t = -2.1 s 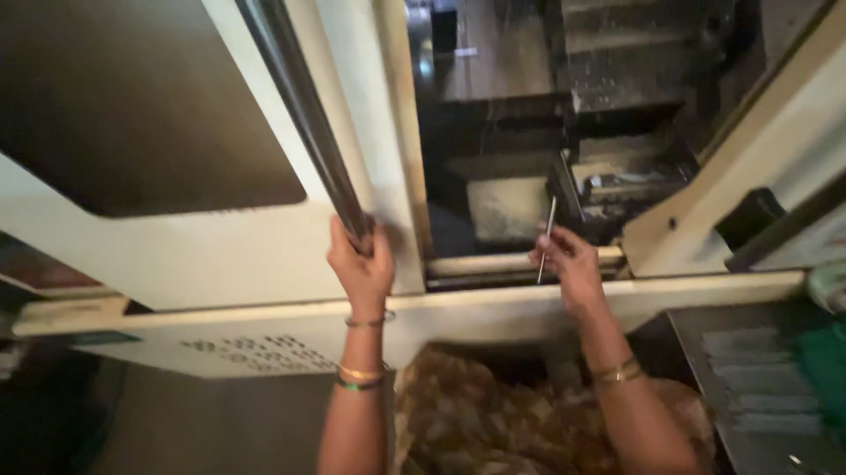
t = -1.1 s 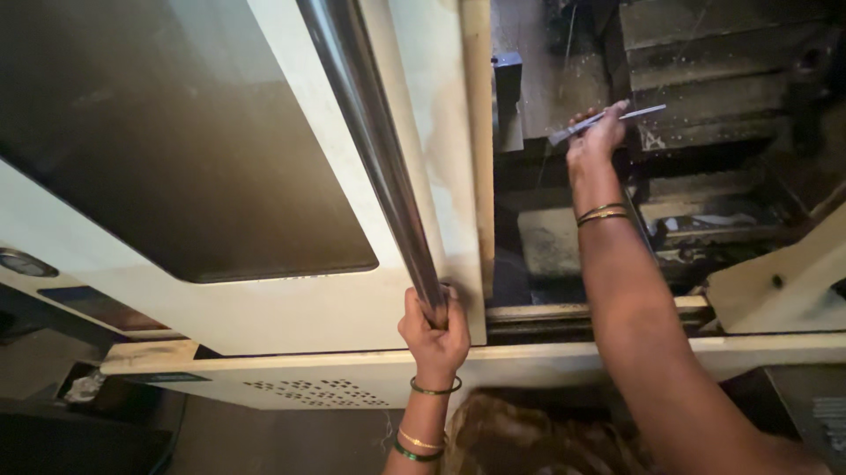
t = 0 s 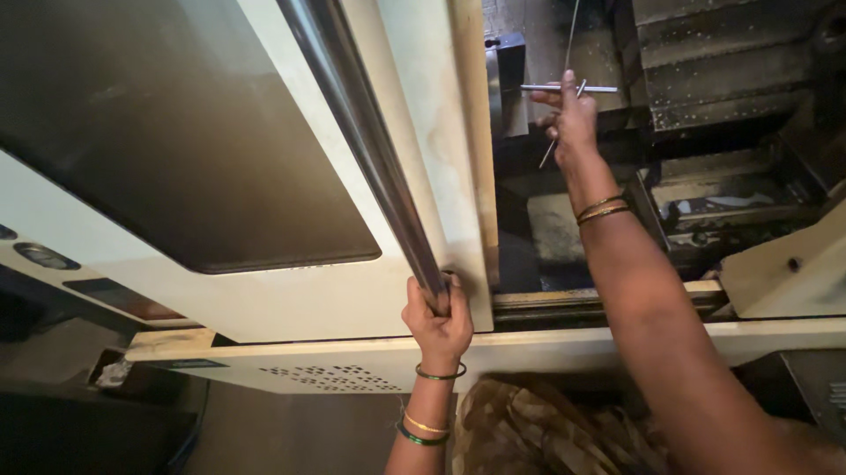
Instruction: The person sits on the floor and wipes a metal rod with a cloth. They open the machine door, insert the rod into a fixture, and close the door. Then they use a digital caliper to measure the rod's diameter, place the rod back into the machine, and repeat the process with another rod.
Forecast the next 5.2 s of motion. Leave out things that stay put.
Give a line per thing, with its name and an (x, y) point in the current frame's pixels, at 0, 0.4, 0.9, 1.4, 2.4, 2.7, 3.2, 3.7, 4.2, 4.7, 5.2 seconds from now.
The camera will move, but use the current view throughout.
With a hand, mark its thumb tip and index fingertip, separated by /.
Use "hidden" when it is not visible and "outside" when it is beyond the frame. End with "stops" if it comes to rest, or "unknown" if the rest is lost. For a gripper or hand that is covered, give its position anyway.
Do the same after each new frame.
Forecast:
cream sliding machine door with window: (260, 174) (266, 170) (272, 168) (273, 166) (383, 215) (477, 233) (628, 224) (647, 217) (640, 221) (670, 247) (675, 247)
thin steel rod: (568, 88) (548, 84) (526, 87) (527, 87) hidden hidden hidden hidden hidden hidden hidden
thin steel rod: (562, 127) (553, 128) (551, 116) (554, 115) outside outside outside outside outside outside outside
left hand: (453, 277)/(446, 283) (456, 276)/(449, 282) (456, 276)/(449, 278) (457, 277)/(450, 282) (562, 300)/(548, 309) (649, 305)/(631, 300) (814, 303)/(786, 276) outside/(833, 284) (833, 329)/(810, 316) (842, 340)/(823, 311) outside/(830, 311)
right hand: (570, 59)/(548, 80) (537, 75)/(535, 89) (545, 122)/(548, 82) (550, 123)/(550, 79) outside outside outside outside outside outside outside

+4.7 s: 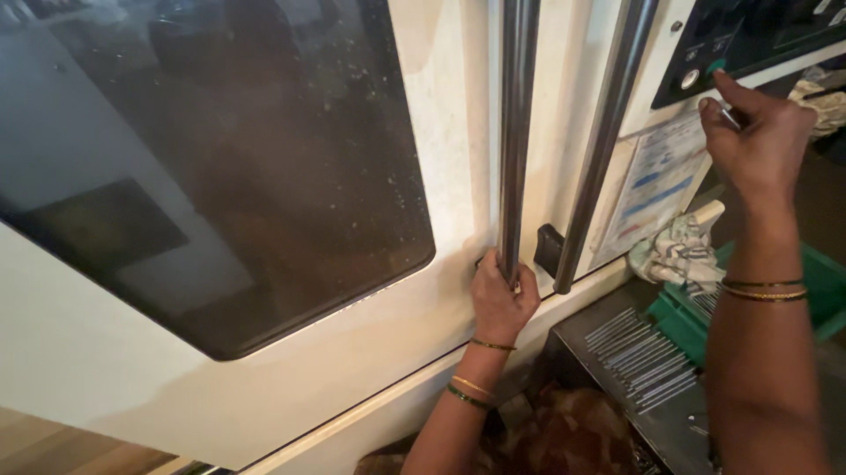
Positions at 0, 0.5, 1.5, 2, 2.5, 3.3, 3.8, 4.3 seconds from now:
cream sliding machine door with window: (288, 214) (291, 213) (289, 205) (254, 247) stops
thin steel rod: (730, 117) (734, 109) (599, 307) (568, 348) (547, 387) (533, 399) (512, 445) (521, 474)
left hand: (521, 263)/(499, 247) (523, 260)/(503, 246) (515, 230)/(493, 214) (535, 343)/(531, 326) (542, 390)/(544, 387) (508, 407)/(507, 396) (504, 432)/(518, 446) (515, 461)/outside
right hand: (707, 98)/(720, 74) (714, 97)/(728, 73) (584, 300)/(588, 285) (576, 358)/(576, 348) (553, 383)/(551, 371) (537, 395)/(537, 387) outside/(555, 462) outside

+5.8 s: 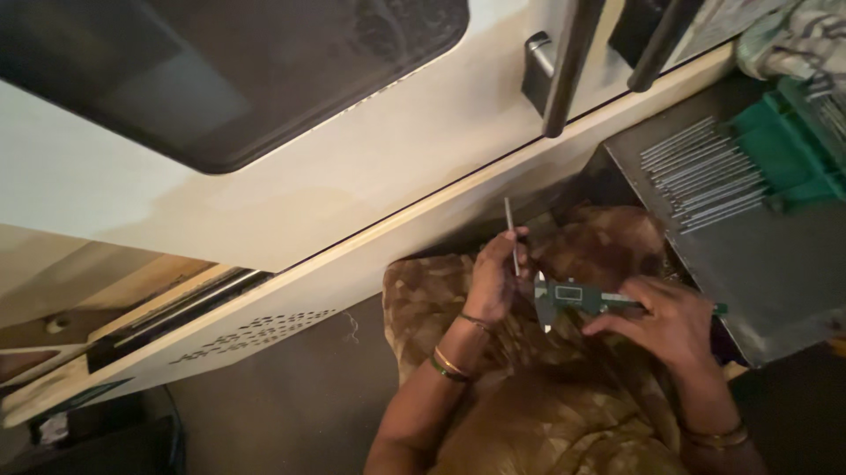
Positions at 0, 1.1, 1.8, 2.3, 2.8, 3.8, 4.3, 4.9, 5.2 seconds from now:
thin steel rod: (512, 236) (524, 244) (513, 236) (507, 239) (507, 239) (505, 242) (500, 242) (515, 265) (514, 267)
green digital caliper: (615, 303) (605, 307) (594, 307) (596, 306) (597, 305) (590, 304) (586, 309) (603, 297) (600, 292)
left hand: (509, 235)/(525, 233) (522, 242)/(539, 240) (511, 238)/(529, 235) (505, 239)/(523, 236) (513, 243)/(523, 237) (507, 239)/(521, 242) (504, 239)/(513, 235) (520, 269)/(529, 282) (524, 272)/(529, 280)
right hand: (587, 322)/(629, 301) (575, 328)/(625, 309) (555, 324)/(611, 313) (561, 323)/(613, 316) (559, 317)/(612, 315) (554, 324)/(600, 314) (566, 299)/(597, 310) (566, 320)/(611, 304) (562, 303)/(612, 304)

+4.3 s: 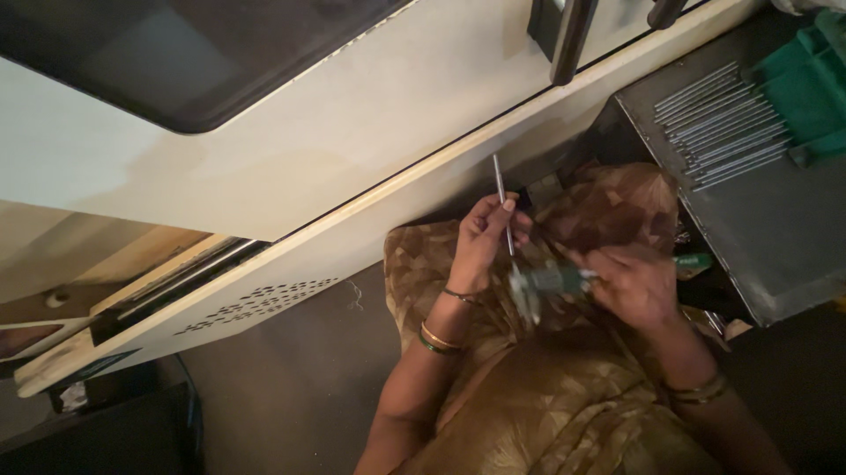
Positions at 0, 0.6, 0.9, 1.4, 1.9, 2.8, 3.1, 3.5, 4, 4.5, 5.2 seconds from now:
thin steel rod: (504, 206) (519, 229) (518, 231) (509, 232) (513, 233) (508, 225) (491, 215) (499, 193) (510, 184) (511, 191) (513, 193)
green digital caliper: (595, 276) (613, 266) (610, 261) (597, 267) (605, 267) (609, 257) (619, 252) (615, 254) (607, 253) (605, 259) (606, 263)
left hand: (508, 203)/(517, 199) (524, 233)/(533, 246) (528, 237)/(534, 245) (520, 238)/(525, 244) (525, 239)/(531, 244) (518, 220)/(528, 232) (491, 202)/(514, 208) (494, 195)/(508, 177) (505, 184)/(518, 164) (508, 190)/(520, 171) (511, 195)/(522, 174)
right hand: (572, 263)/(604, 274) (572, 285)/(618, 268) (567, 268)/(619, 268) (565, 281)/(609, 273) (574, 281)/(611, 269) (584, 277)/(620, 258) (587, 275)/(625, 252) (578, 276)/(627, 255) (566, 276)/(622, 260) (563, 282)/(618, 264) (566, 283)/(624, 271)

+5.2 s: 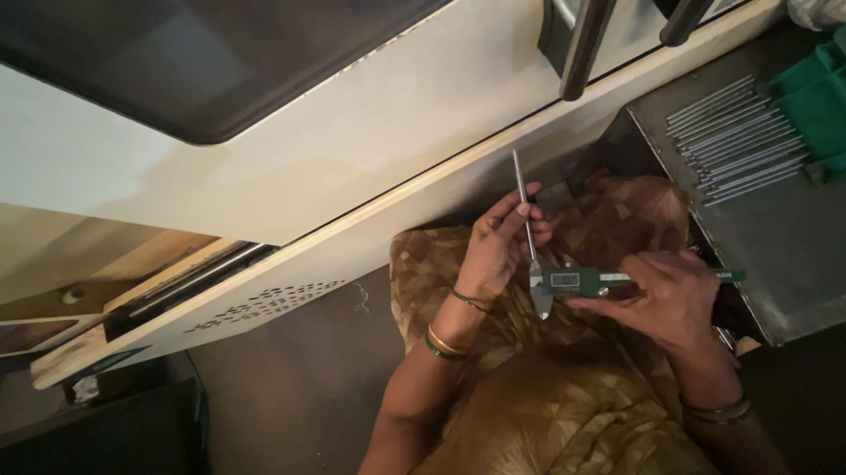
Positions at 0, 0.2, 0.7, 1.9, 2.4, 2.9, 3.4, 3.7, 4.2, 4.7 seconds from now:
thin steel rod: (525, 205) (518, 203) (510, 213) (512, 243) (512, 244) (511, 244) (514, 236) (541, 262) (532, 264) (534, 278)
green digital caliper: (619, 280) (606, 275) (597, 284) (611, 298) (610, 299) (610, 299) (646, 262) (627, 253) (604, 262) (605, 267)
left hand: (522, 207)/(534, 186) (518, 205)/(528, 185) (510, 216)/(518, 199) (522, 254)/(522, 226) (518, 253)/(523, 224) (515, 251)/(524, 225) (514, 236)/(529, 217) (538, 269)/(553, 256) (531, 271)/(538, 261) (529, 280)/(542, 269)
right hand: (576, 298)/(638, 289) (567, 288)/(618, 281) (547, 301)/(608, 293) (567, 321)/(605, 298) (571, 321)/(607, 303) (572, 321)/(607, 305) (612, 270)/(645, 263) (601, 252)/(622, 240) (591, 276)/(593, 260) (587, 285)/(613, 272)

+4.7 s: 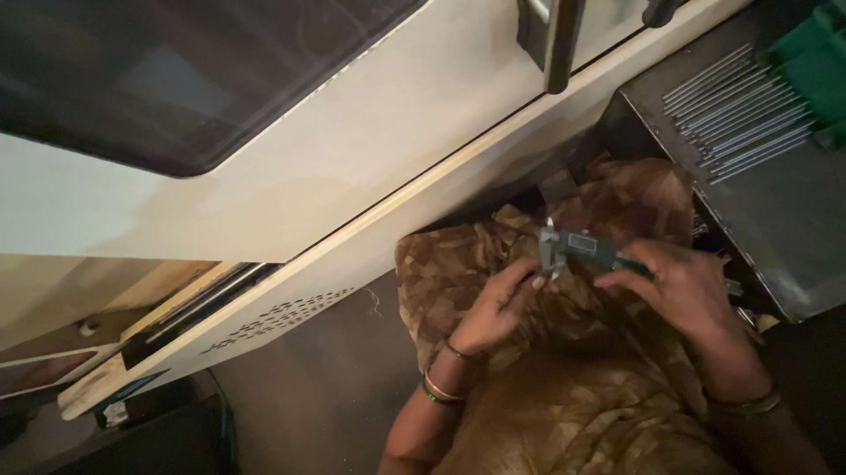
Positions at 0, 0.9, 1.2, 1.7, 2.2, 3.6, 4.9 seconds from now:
thin steel rod: (545, 277) (529, 279) (532, 285) (532, 287) (531, 288) (534, 288) (617, 219)
green digital caliper: (619, 259) (624, 261) (622, 261) (622, 265) (621, 264) (671, 230) (817, 244)
left hand: (540, 280)/(552, 267) (523, 281)/(535, 267) (520, 284)/(534, 275) (520, 287)/(540, 280) (522, 286)/(540, 277) (530, 287)/(549, 279) (614, 200)/(621, 200)
right hand: (601, 279)/(628, 263) (589, 282)/(632, 269) (589, 286)/(623, 264) (589, 286)/(630, 272) (588, 286)/(628, 270) (642, 248)/(673, 222) (643, 227)/(620, 221)

